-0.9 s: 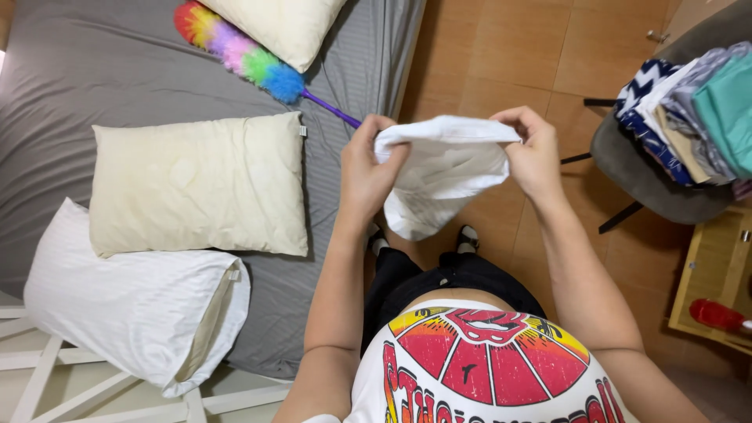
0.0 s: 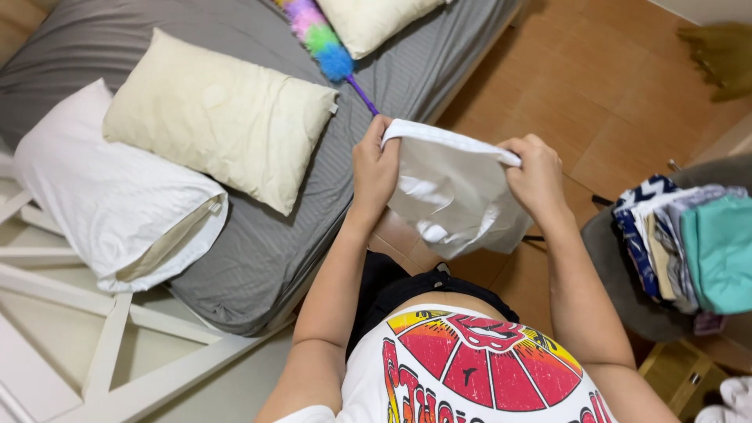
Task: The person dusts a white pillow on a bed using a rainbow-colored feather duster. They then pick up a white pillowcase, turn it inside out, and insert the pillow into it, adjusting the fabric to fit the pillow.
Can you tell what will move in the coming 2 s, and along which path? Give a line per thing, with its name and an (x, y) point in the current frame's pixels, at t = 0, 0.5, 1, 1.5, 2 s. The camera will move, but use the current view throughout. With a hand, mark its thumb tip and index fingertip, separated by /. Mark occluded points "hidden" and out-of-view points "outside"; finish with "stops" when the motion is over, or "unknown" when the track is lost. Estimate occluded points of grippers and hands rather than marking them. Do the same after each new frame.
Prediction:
white pillowcase: (452, 188) (358, 169) (197, 102) (156, 134) (204, 168)
bare cream pillow: (221, 118) (221, 118) (221, 118) (221, 118) (210, 149)
left hand: (400, 133)/(402, 131) (343, 155)/(343, 138) (219, 112)/(209, 101) (109, 140)/(110, 142) (171, 170)/(180, 174)
right hand: (500, 164)/(490, 150) (352, 144)/(349, 132) (197, 61)/(188, 63) (224, 83)/(229, 82) (212, 116)/(229, 99)

